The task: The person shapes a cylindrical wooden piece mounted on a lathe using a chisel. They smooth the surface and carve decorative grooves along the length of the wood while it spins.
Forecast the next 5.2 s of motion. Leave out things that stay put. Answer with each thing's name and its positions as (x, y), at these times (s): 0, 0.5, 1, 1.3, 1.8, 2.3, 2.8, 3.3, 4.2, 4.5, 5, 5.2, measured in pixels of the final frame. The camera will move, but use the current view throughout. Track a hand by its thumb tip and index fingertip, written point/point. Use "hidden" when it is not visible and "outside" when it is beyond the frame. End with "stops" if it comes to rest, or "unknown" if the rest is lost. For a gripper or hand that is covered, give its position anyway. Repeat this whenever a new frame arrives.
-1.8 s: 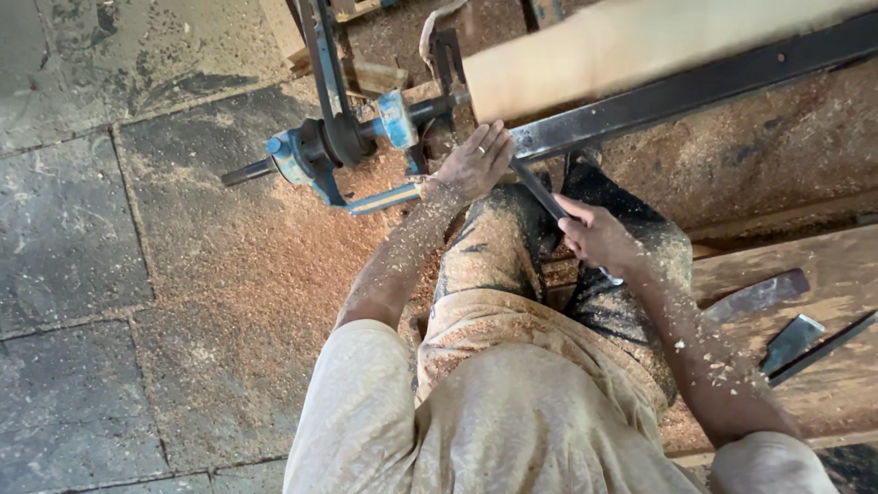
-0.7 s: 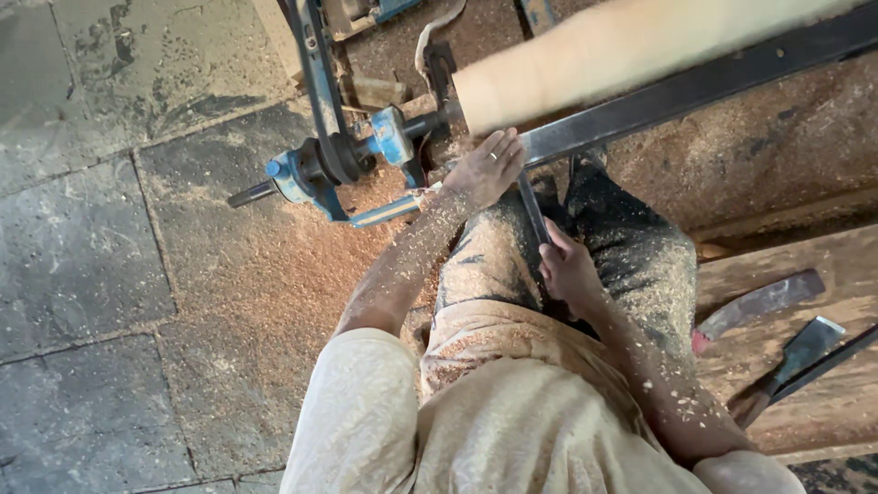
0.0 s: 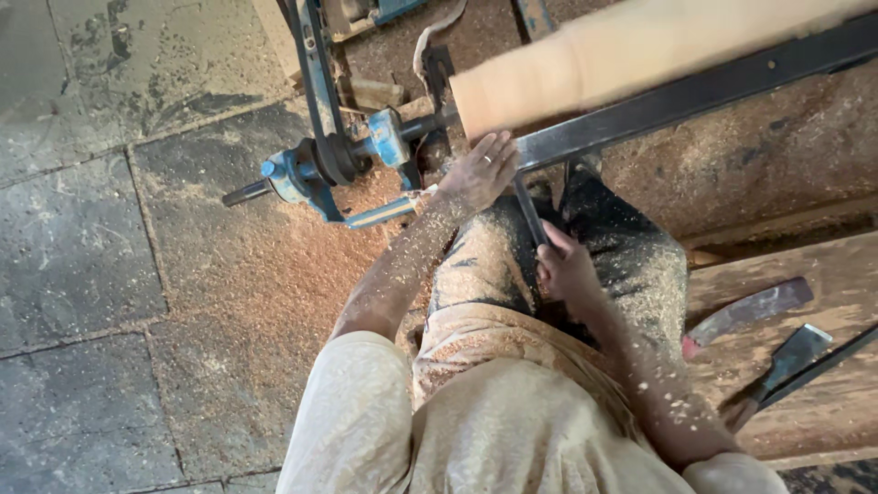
long dark steel turning chisel: (531, 220) (535, 221) (542, 217) (556, 210) (538, 214) (547, 211) (552, 211) (555, 209) (575, 200) (561, 204) stops
left hand: (497, 176)/(520, 148) (511, 177)/(538, 148) (498, 180)/(528, 150) (510, 175)/(530, 142) (515, 173)/(542, 145) (511, 175)/(537, 144) (512, 176)/(535, 146) (538, 169)/(557, 140) (526, 167)/(543, 137) (521, 174)/(555, 143) (543, 167)/(563, 138) (537, 170)/(559, 139)
right hand: (539, 250)/(539, 223) (535, 252)/(539, 224) (553, 250)/(552, 221) (572, 238)/(567, 208) (535, 251)/(539, 222) (556, 248)/(555, 218) (562, 245)/(559, 216) (554, 247)/(557, 218) (592, 233)/(585, 201) (569, 244)/(569, 214) (554, 244)/(557, 215) (564, 244)/(565, 216)

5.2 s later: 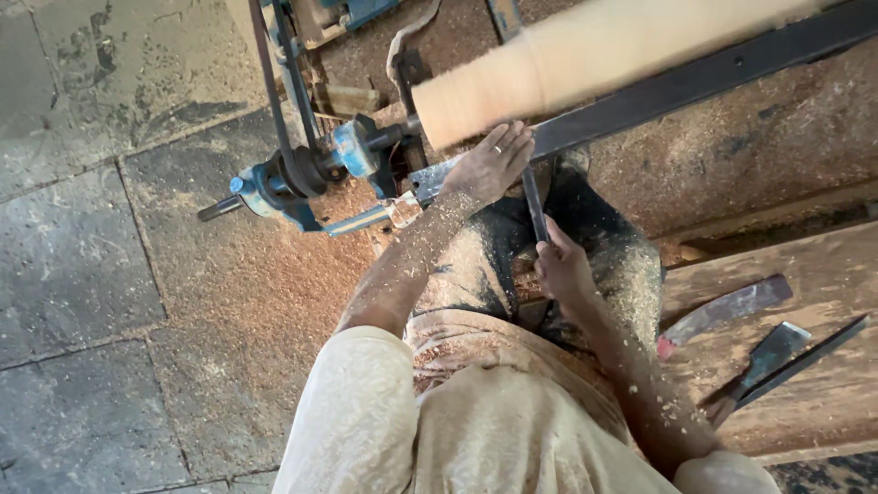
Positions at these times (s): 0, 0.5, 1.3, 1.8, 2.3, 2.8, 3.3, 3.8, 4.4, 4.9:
long dark steel turning chisel: (535, 207) (551, 204) (545, 207) (550, 204) (545, 219) (553, 200) (551, 200) (552, 206) (557, 203) (558, 201)
left hand: (510, 173)/(530, 141) (519, 156)/(523, 135) (525, 164)/(546, 135) (520, 166)/(535, 139) (522, 173)/(540, 148) (520, 166)/(537, 133) (517, 169)/(539, 135) (534, 164)/(550, 134) (524, 160)/(543, 128) (531, 161)/(545, 129)
right hand: (538, 247)/(540, 218) (567, 234)/(562, 202) (546, 245)/(549, 213) (557, 244)/(556, 210) (553, 252)/(555, 220) (566, 236)/(565, 204) (561, 242)/(561, 210) (551, 246)/(553, 213) (563, 238)/(564, 204) (565, 240)/(564, 208)

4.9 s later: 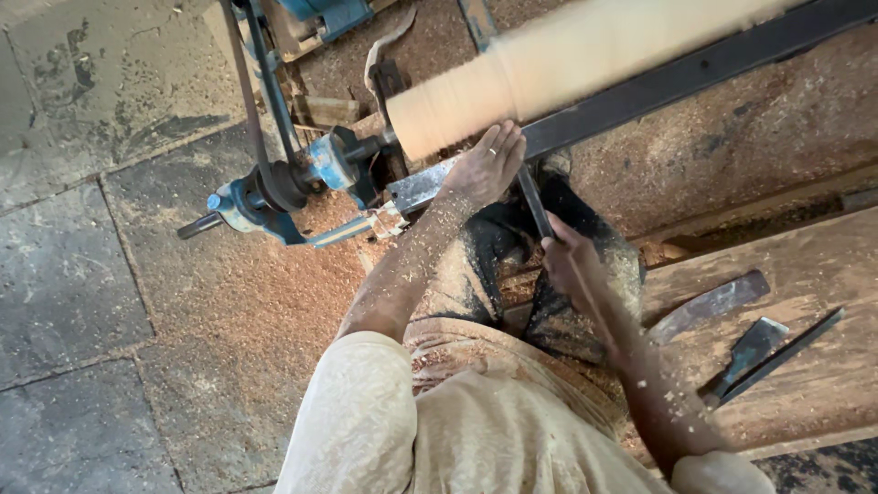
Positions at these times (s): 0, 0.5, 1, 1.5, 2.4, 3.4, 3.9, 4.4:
long dark steel turning chisel: (536, 206) (526, 210) (531, 206) (547, 207) (525, 222) (531, 210) (552, 203) (532, 208)
left hand: (509, 166)/(520, 135) (508, 173)/(524, 140) (507, 170)/(522, 136) (506, 170)/(516, 137) (512, 180)/(531, 157) (510, 176)/(531, 144) (512, 179)/(533, 149) (520, 180)/(538, 153)
right hand: (544, 244)/(543, 213) (525, 248)/(529, 218) (533, 245)/(535, 214) (559, 236)/(555, 205) (523, 257)/(528, 227) (531, 245)/(533, 213) (566, 234)/(562, 204) (534, 245)/(538, 215)

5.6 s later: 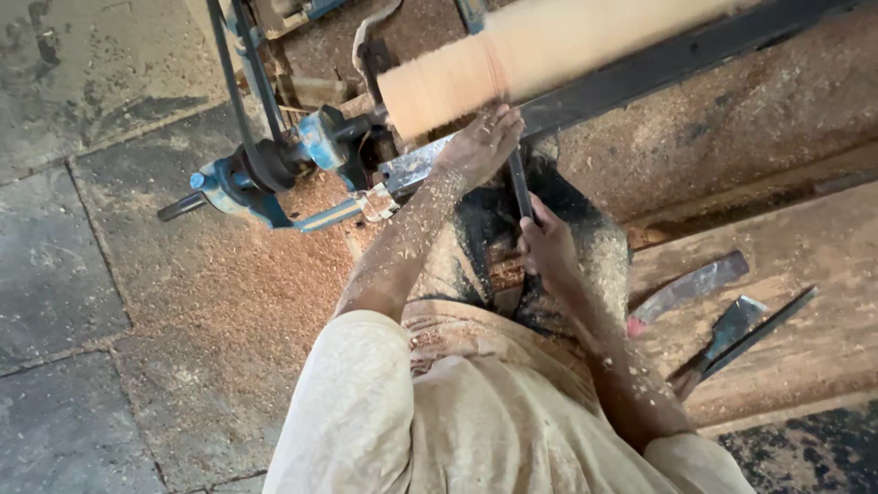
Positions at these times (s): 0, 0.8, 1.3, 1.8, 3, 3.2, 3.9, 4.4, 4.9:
long dark steel turning chisel: (521, 191) (496, 177) (522, 197) (535, 188) (517, 194) (527, 191) (522, 190) stops
left hand: (495, 150)/(526, 122) (507, 202)/(509, 219) (501, 160)/(526, 132) (500, 159)/(516, 128) (492, 149)/(505, 125) (485, 155)/(500, 129) (481, 153)/(502, 127) (488, 153)/(513, 123) (489, 152)/(511, 124)
right hand: (523, 224)/(526, 194) (509, 247)/(509, 234) (525, 235)/(525, 213) (546, 218)/(542, 191) (523, 223)/(522, 198) (543, 221)/(538, 194) (534, 222)/(530, 196) (517, 226)/(516, 201) (526, 229)/(526, 202)

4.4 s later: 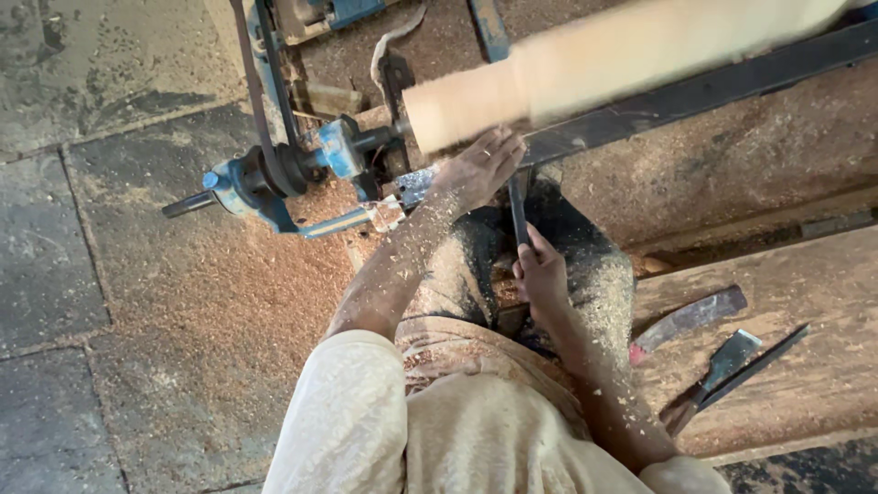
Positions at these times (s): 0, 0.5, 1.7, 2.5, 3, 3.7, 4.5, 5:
long dark steel turning chisel: (519, 215) (524, 214) (508, 218) (514, 215) (509, 218) (512, 221) (506, 218) (498, 219)
left hand: (496, 174)/(523, 147) (496, 174)/(520, 149) (482, 178)/(500, 153) (463, 188)/(491, 159) (482, 180)/(505, 152) (470, 189)/(496, 162) (475, 184)/(498, 154) (473, 179)/(502, 151)
right hand: (521, 248)/(521, 224) (530, 252)/(530, 225) (515, 251)/(514, 227) (531, 250)/(525, 224) (515, 253)/(513, 230) (521, 255)/(518, 230) (514, 255)/(512, 231) (494, 251)/(499, 226)

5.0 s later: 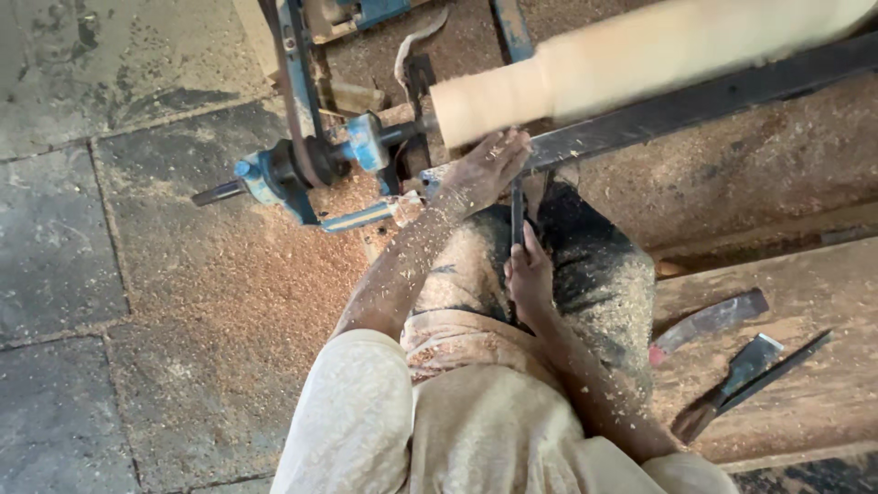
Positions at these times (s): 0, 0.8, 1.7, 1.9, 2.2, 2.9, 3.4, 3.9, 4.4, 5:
long dark steel turning chisel: (517, 217) (513, 222) (518, 222) (522, 217) (511, 223) (501, 223) (500, 244) (497, 226) (490, 228) (501, 220)
left hand: (493, 176)/(523, 149) (470, 191)/(495, 163) (477, 184)/(489, 159) (481, 185)/(497, 158) (488, 183)/(509, 156) (470, 188)/(487, 165) (475, 207)/(481, 163) (466, 188)/(495, 156) (456, 186)/(487, 161) (444, 192)/(473, 172)
right hand: (512, 248)/(517, 224) (524, 253)/(521, 229) (536, 251)/(534, 226) (538, 245)/(534, 221) (514, 257)/(515, 234) (513, 259)/(512, 236) (506, 263)/(512, 234) (510, 260)/(510, 236) (492, 260)/(497, 237) (514, 253)/(513, 228)

